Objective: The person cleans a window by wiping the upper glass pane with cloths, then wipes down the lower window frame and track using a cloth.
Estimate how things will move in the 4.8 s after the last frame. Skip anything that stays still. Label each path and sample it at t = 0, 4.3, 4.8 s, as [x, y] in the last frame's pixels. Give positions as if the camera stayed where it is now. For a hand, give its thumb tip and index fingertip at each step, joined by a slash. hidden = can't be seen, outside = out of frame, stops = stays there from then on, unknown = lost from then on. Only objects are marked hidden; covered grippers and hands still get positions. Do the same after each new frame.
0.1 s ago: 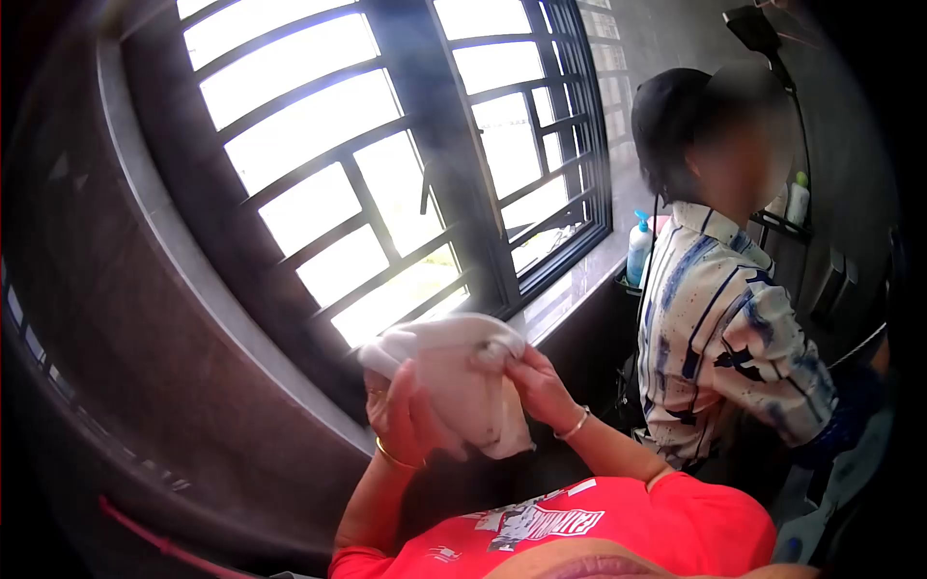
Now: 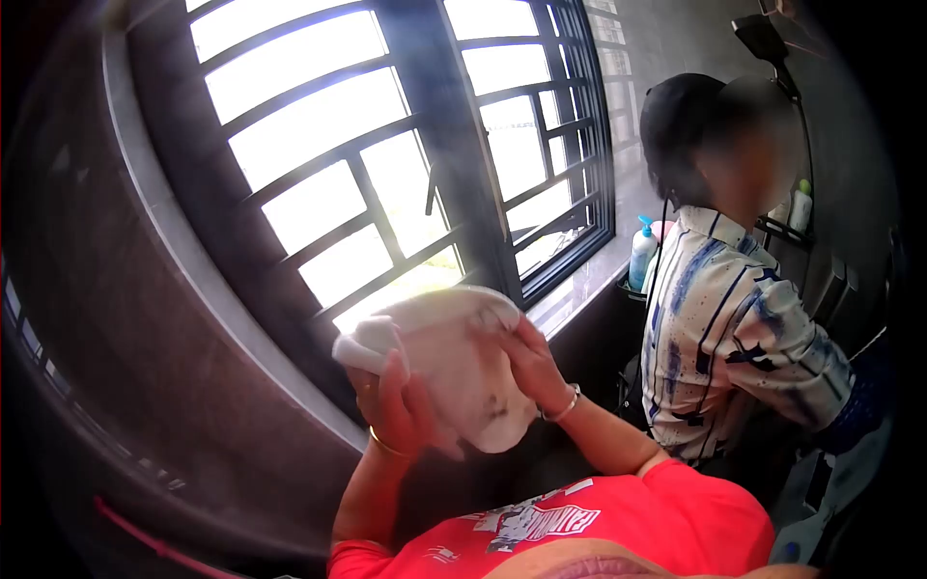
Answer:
light grey cleaning cloth: [452, 362] hidden [333, 107]

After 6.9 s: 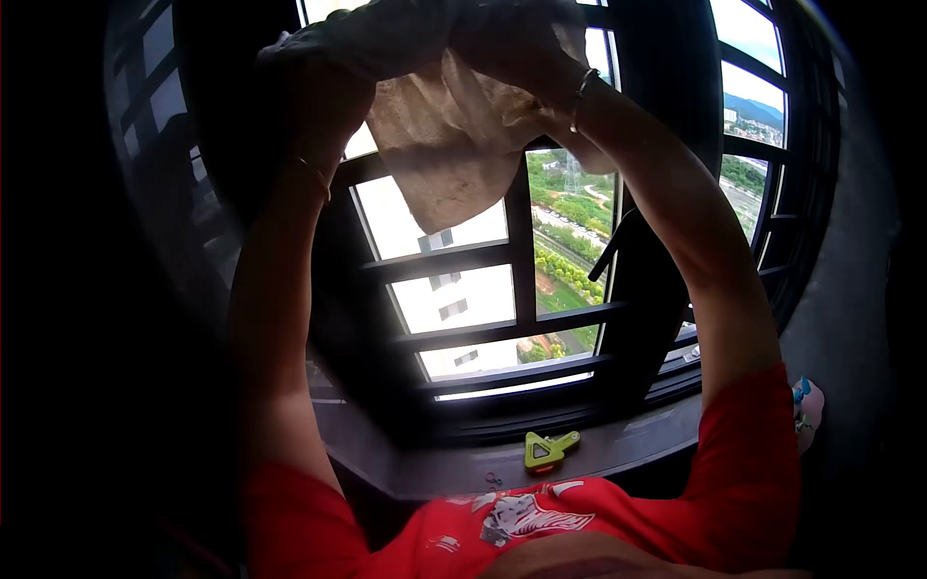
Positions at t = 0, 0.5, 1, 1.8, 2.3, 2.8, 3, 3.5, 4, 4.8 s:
light grey cleaning cloth: [435, 94] [403, 97] [618, 103] [414, 158] [371, 192] [373, 187] [372, 196] [466, 186] [470, 163] [553, 165]
left hand: [357, 56]/[350, 48] [333, 70]/[314, 45] [580, 55]/[562, 34] [345, 109]/[330, 80] [362, 186]/[337, 162] [371, 183]/[347, 172] [373, 192]/[345, 182] [432, 188]/[413, 176] [431, 137]/[411, 116] [492, 157]/[473, 106]
right hand: [448, 22]/[449, 13] [425, 33]/[416, 21] [632, 20]/[615, 13] [409, 51]/[393, 47] [373, 167]/[374, 140] [367, 177]/[382, 145] [369, 178]/[380, 146] [505, 159]/[503, 144] [468, 112]/[480, 73] [603, 119]/[613, 105]

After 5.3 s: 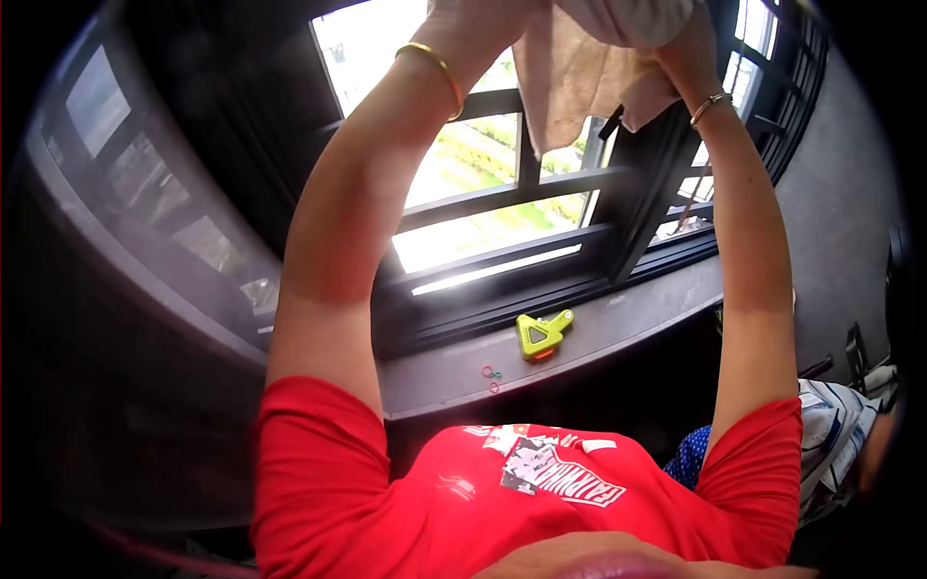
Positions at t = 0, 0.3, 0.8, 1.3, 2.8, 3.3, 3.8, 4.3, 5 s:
light grey cleaning cloth: [597, 51] [589, 42] [543, 14] [345, 26] [532, 69] [390, 141] [366, 147] [418, 182] [331, 187]
left hand: outside outside outside [399, 89]/[383, 60] [565, 123]/[549, 97] [413, 170]/[370, 147] [411, 148]/[365, 136] [466, 224]/[432, 195] [423, 232]/[357, 185]
right hand: [628, 3]/outside [640, 14]/outside outside outside [570, 5]/outside [417, 124]/[423, 101] [395, 136]/[388, 119] [442, 139]/[425, 113] [310, 115]/[294, 92]

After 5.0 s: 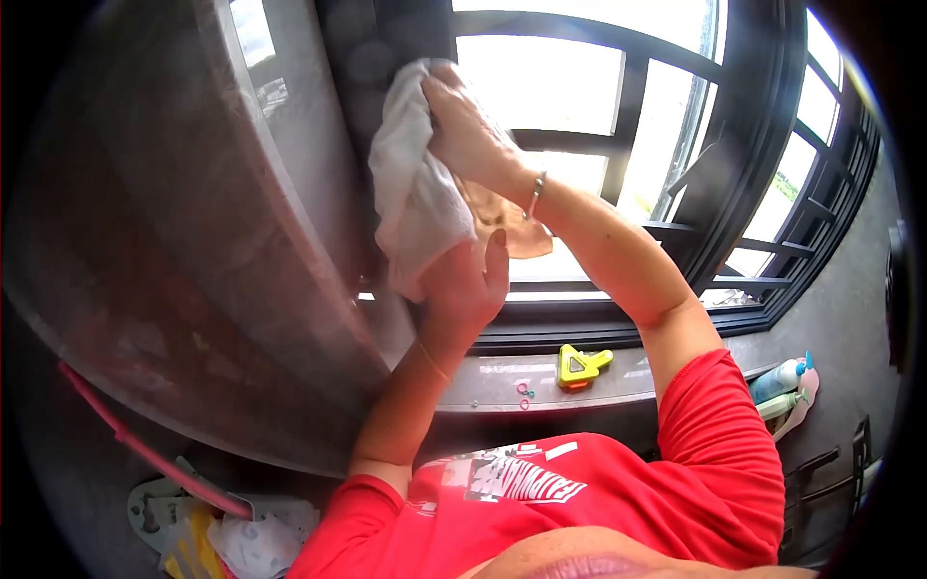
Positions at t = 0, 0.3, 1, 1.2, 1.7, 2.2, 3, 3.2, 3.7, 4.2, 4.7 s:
light grey cleaning cloth: [432, 188] [433, 189] [544, 210] [581, 198] [578, 167] [574, 190] [594, 250] [612, 254] [649, 244] [588, 257] [451, 247]
left hand: [500, 244]/[457, 193] [513, 243]/[466, 192] [548, 261]/[534, 218] [586, 224]/[579, 189] [600, 138]/[587, 112] [582, 148]/[580, 138] [597, 251]/[603, 239] [614, 265]/[626, 247] [674, 248]/[675, 240] [610, 266]/[611, 252] [472, 246]/[461, 220]
right hand: [422, 121]/[411, 98] [428, 127]/[415, 116] [588, 147]/[584, 139] [622, 133]/[616, 121] [610, 135]/[612, 112] [600, 167]/[611, 139] [629, 263]/[632, 228] [653, 260]/[666, 229] [674, 250]/[689, 228] [618, 271]/[621, 230] [474, 259]/[473, 224]

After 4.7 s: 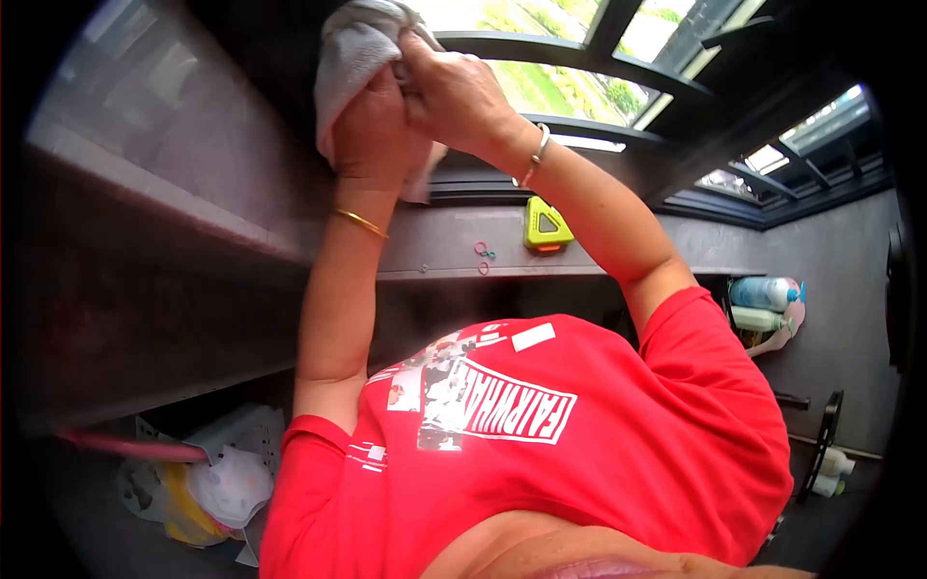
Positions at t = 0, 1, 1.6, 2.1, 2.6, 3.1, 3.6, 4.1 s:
light grey cleaning cloth: [369, 72] [431, 136] [467, 153] [528, 135] [637, 152] [659, 147] [653, 160] [613, 194]
lime green triangular scraper: [546, 226] [546, 226] [543, 225] [503, 241] [453, 264] [458, 260] [463, 256] [440, 256]
left hand: [403, 69]/[382, 34] [442, 147]/[432, 110] [468, 147]/[462, 116] [540, 147]/[543, 131] [651, 163]/[663, 156] [672, 172]/[682, 167] [672, 166]/[680, 167] [629, 215]/[626, 204]
right hand: [405, 87]/[404, 39] [456, 168]/[464, 107] [537, 247]/[540, 209] [510, 269]/[503, 237] [483, 268]/[481, 233] [476, 262]/[475, 229] [498, 274]/[501, 231] [603, 264]/[612, 242]

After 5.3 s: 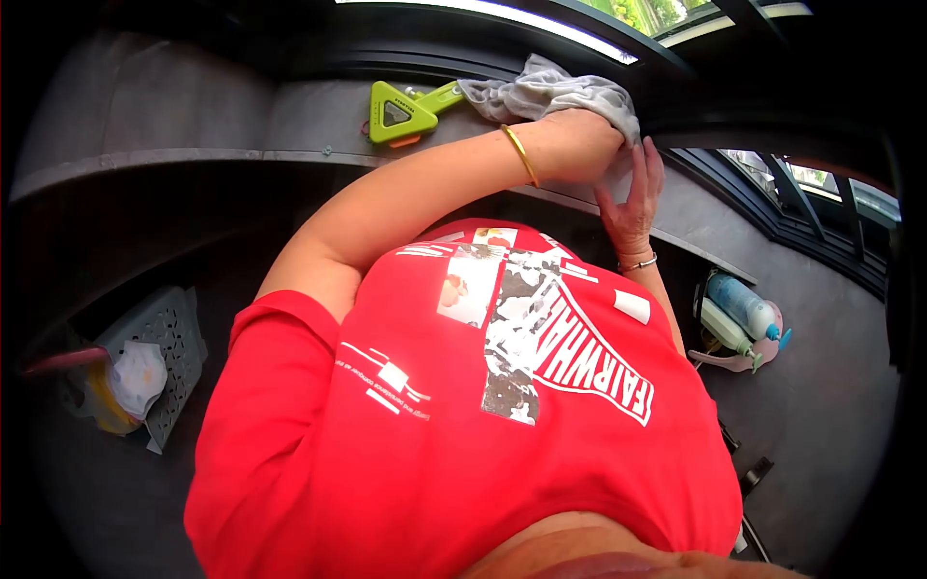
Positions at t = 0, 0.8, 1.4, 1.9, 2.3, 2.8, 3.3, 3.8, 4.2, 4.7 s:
light grey cleaning cloth: [558, 98] [572, 105] [524, 81] [525, 70] [558, 88] [567, 88] [559, 86] [548, 92] [545, 92] [519, 46]
lime green triangular scraper: [404, 114] [463, 89] [404, 88] [359, 72] [348, 78] [351, 85] [349, 82] [339, 87] stops
small teal hair tie: [463, 144] [463, 144] [463, 144] [463, 144] [382, 135] [353, 146] [353, 146] [353, 146] hidden hidden
left hand: [620, 158]/[614, 155] [483, 121]/[489, 84] [418, 123]/[437, 94] [367, 100]/[388, 71] [366, 98]/[376, 68] [342, 94]/[342, 69] [368, 110]/[354, 86] [435, 169]/[435, 154] [416, 146]/[401, 118] [428, 105]/[414, 75]
right hand: [598, 178]/[635, 142] [595, 112]/[609, 102] [511, 106]/[506, 59] [520, 64]/[518, 48] [596, 57]/[578, 58] [626, 66]/[603, 57] [579, 58]/[567, 40] [564, 65]/[553, 53] [558, 63]/[548, 53] [474, 41]/[477, 19]

